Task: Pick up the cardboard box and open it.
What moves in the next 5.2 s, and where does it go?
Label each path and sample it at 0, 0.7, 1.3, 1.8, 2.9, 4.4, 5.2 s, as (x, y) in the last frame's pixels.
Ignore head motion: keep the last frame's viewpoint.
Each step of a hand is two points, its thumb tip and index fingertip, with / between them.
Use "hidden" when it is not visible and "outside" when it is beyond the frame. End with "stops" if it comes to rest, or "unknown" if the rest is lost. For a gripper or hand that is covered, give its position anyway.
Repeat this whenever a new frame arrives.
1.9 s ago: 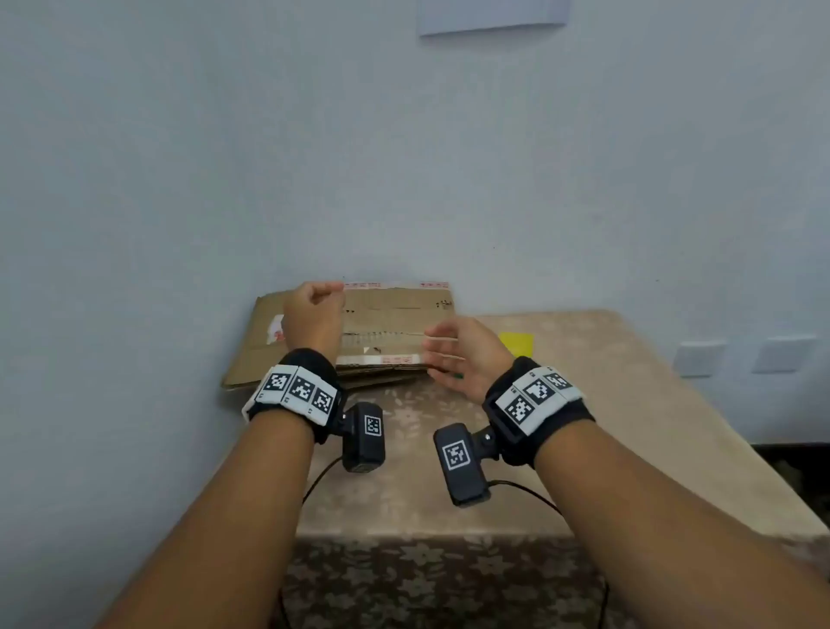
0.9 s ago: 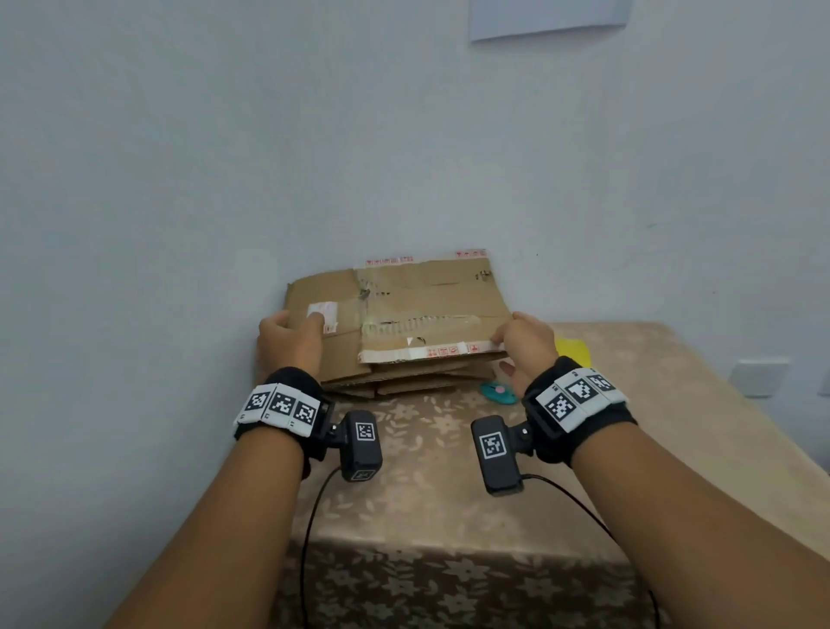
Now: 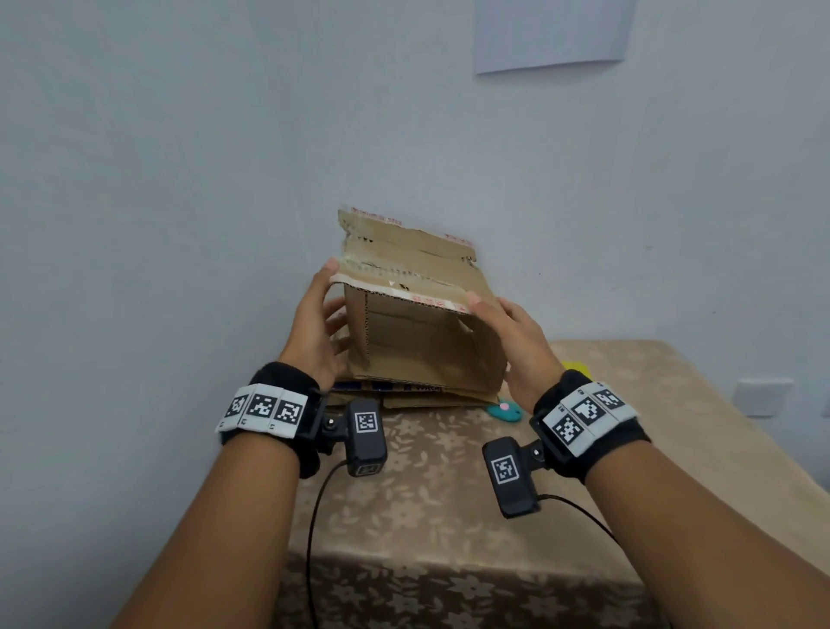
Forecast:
small cardboard box with red-and-white tape: (415, 306) (425, 326) (428, 330) (427, 329) (430, 309) (436, 307) (442, 251)
left hand: (337, 260)/(365, 292) (350, 289)/(363, 314) (363, 310)/(355, 336) (360, 309)/(360, 341) (320, 298)/(340, 320) (373, 283)/(375, 305) (352, 246)/(367, 261)
right hand: (465, 287)/(478, 296) (508, 316)/(496, 311) (494, 313)/(501, 334) (490, 316)/(496, 340) (521, 326)/(508, 321) (501, 311)/(494, 320) (527, 259)/(521, 270)

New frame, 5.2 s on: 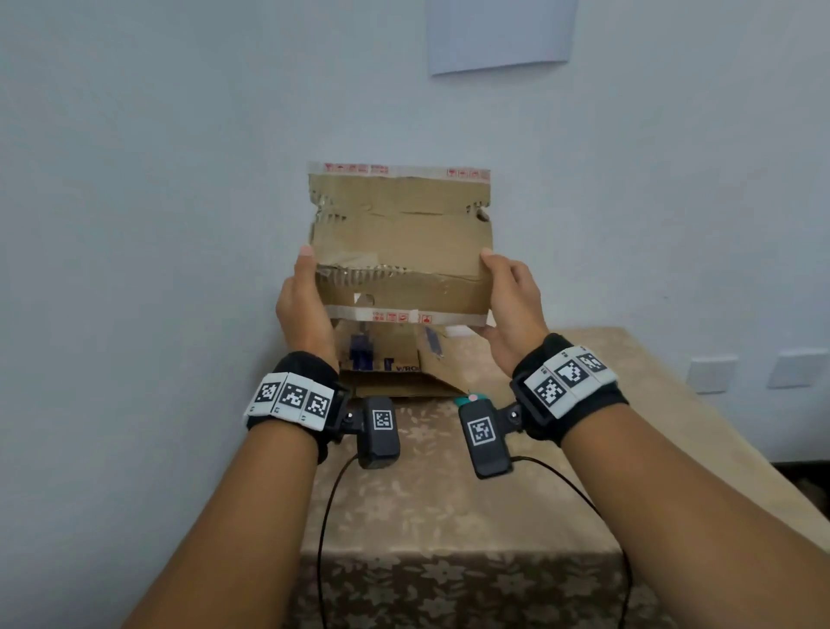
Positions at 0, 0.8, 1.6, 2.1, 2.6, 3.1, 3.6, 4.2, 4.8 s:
small cardboard box with red-and-white tape: (401, 249) (609, 266) (593, 288) (574, 308) (542, 332) (542, 349) (532, 355) stops
yellow tape roll: (534, 372) (534, 372) (534, 372) (472, 339) (465, 329) (488, 372) (475, 399) (480, 386) (480, 386)
left hand: (311, 247)/(328, 261) (522, 253)/(519, 278) (565, 359)/(500, 319) (467, 309)/(431, 294) (460, 302)/(433, 289) (505, 327)/(480, 335) (478, 356)/(467, 354) (481, 301)/(471, 309) (499, 323)/(496, 289)
right hand: (483, 254)/(480, 264) (686, 268)/(674, 297) (660, 302)/(650, 325) (627, 328)/(647, 325) (569, 330)/(627, 303) (595, 317)/(605, 330) (588, 314)/(587, 310) (583, 326)/(569, 297) (580, 335)/(563, 298)

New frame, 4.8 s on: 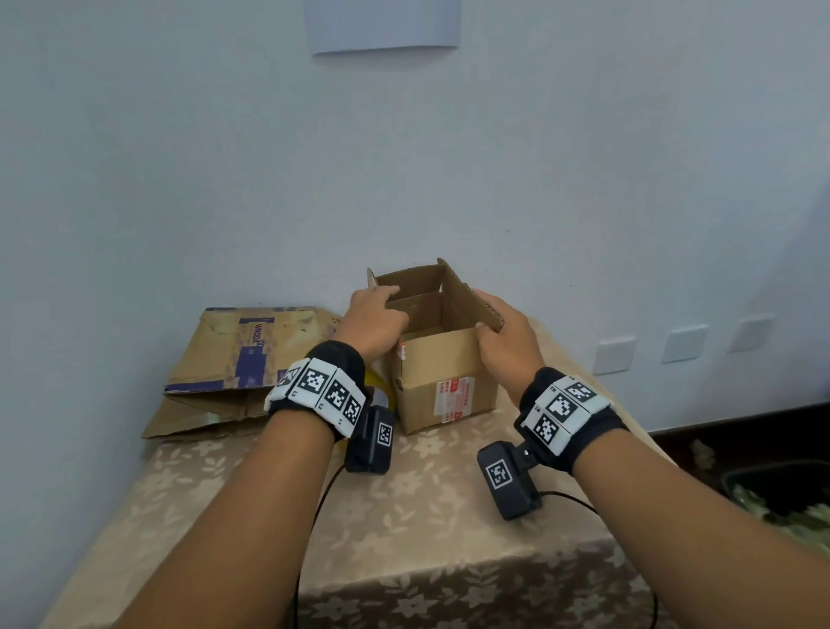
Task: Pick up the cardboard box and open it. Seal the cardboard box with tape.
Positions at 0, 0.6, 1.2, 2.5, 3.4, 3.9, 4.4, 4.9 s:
small cardboard box with red-and-white tape: (438, 350) (402, 354) (392, 351) (424, 360) stops
yellow tape roll: (377, 389) (377, 389) (377, 389) (377, 389) (377, 389) (377, 389) (344, 408) (347, 384)
left hand: (401, 322)/(399, 285) (393, 318)/(385, 279) (388, 322)/(383, 287) (427, 343)/(416, 329) (385, 342)/(375, 335) (342, 345)/(330, 352) (327, 368)/(332, 354) (346, 327)/(353, 316)
right hand: (484, 329)/(466, 291) (419, 263)/(414, 235) (412, 297)/(432, 269) (473, 271)/(469, 254) (444, 306)/(434, 297) (429, 303)/(414, 290) (377, 373)/(369, 323) (371, 379)/(355, 347)

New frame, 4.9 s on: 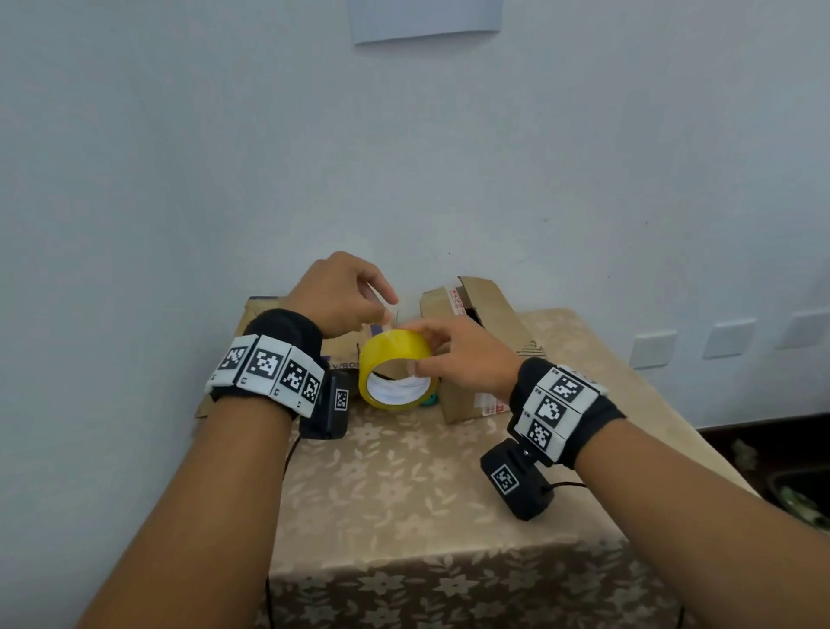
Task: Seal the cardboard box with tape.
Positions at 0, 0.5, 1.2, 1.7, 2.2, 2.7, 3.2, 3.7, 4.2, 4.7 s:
small cardboard box with red-and-white tape: (480, 340) (480, 340) (480, 340) (480, 340) (483, 348) (479, 342) (499, 329) (507, 328) stops
yellow tape roll: (397, 370) (410, 347) (426, 339) (424, 321) (426, 314) (403, 315) (416, 324) (430, 342) (423, 372) (419, 376)
left hand: (388, 316)/(394, 305) (397, 275)/(399, 270) (404, 281)/(399, 237) (411, 258)/(400, 206) (406, 255)/(391, 202) (388, 262)/(372, 212) (402, 269)/(390, 218) (416, 278)/(412, 229) (412, 306)/(407, 263) (406, 312)/(401, 263)
right hand: (411, 368)/(395, 335) (419, 319)/(409, 300) (430, 310)/(418, 304) (429, 293)/(437, 274) (487, 299)/(473, 287) (429, 362)/(407, 345) (464, 338)/(443, 315) (398, 332)/(417, 284) (409, 354)/(403, 328) (402, 355)/(404, 330)

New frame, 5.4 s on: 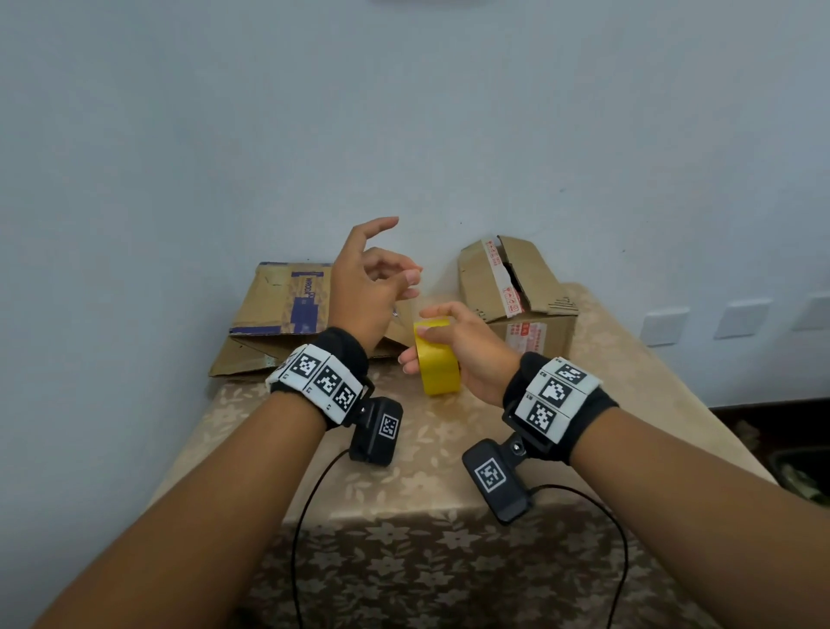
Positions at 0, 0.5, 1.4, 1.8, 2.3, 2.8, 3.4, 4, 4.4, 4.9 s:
yellow tape roll: (437, 355) (440, 363) (438, 361) (441, 361) (443, 361) (450, 362) (467, 354) (470, 361) stops
small teal cutter: (429, 361) (429, 361) (429, 361) (429, 361) (429, 361) (429, 361) (429, 361) (418, 378) (412, 383) (418, 354)
flattened cardboard box with purple tape: (303, 301) (303, 301) (303, 301) (303, 301) (303, 301) (303, 301) (303, 301) (328, 298) (327, 287) (313, 289)
left hand: (415, 275)/(392, 223) (415, 287)/(393, 233) (401, 267)/(421, 281) (426, 287)/(430, 302) (419, 264)/(429, 280) (417, 263)/(435, 281) (426, 346)/(446, 347) (408, 387)/(427, 360) (406, 392)/(421, 370) (427, 359)/(413, 347)
right hand: (419, 327)/(421, 320) (419, 335)/(409, 326) (418, 349)/(412, 317) (420, 347)/(414, 321) (423, 325)/(419, 323) (427, 333)/(419, 326) (461, 299)/(442, 319) (468, 276)/(444, 324) (467, 285)/(442, 326) (467, 302)/(438, 326)

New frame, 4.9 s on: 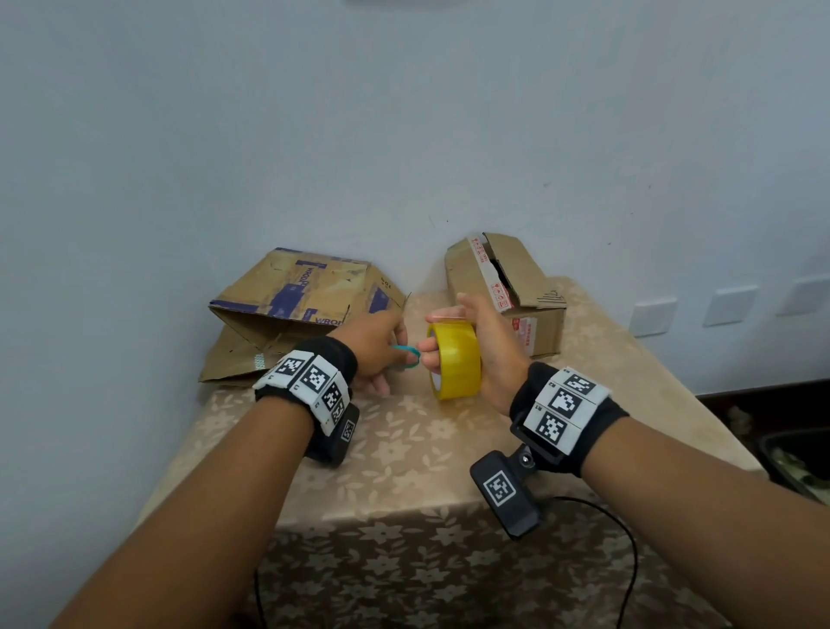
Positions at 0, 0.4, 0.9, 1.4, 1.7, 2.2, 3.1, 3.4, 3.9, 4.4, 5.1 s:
yellow tape roll: (455, 359) (444, 352) (433, 341) (430, 341) (431, 341) (431, 341) (423, 356) (426, 355) (421, 370) stops
small teal cutter: (407, 353) (391, 300) (387, 273) (394, 292) (385, 303) (390, 313) (385, 344) (381, 355) (381, 390) stops
left hand: (416, 358)/(403, 346) (394, 287)/(399, 295) (395, 265)/(387, 263) (399, 291)/(409, 283) (388, 298)/(390, 293) (396, 302)/(399, 319) (392, 321)/(397, 348) (384, 344)/(392, 343) (384, 317)/(394, 312) (388, 316)/(388, 322) (386, 268)/(390, 272)
right hand: (453, 300)/(426, 325) (438, 328)/(417, 315) (424, 325)/(411, 299) (420, 326)/(415, 300) (418, 329)/(412, 301) (421, 343)/(412, 308) (413, 357)/(398, 323) (416, 356)/(399, 324) (410, 360)/(395, 349) (402, 360)/(387, 345) (401, 349)/(396, 334)

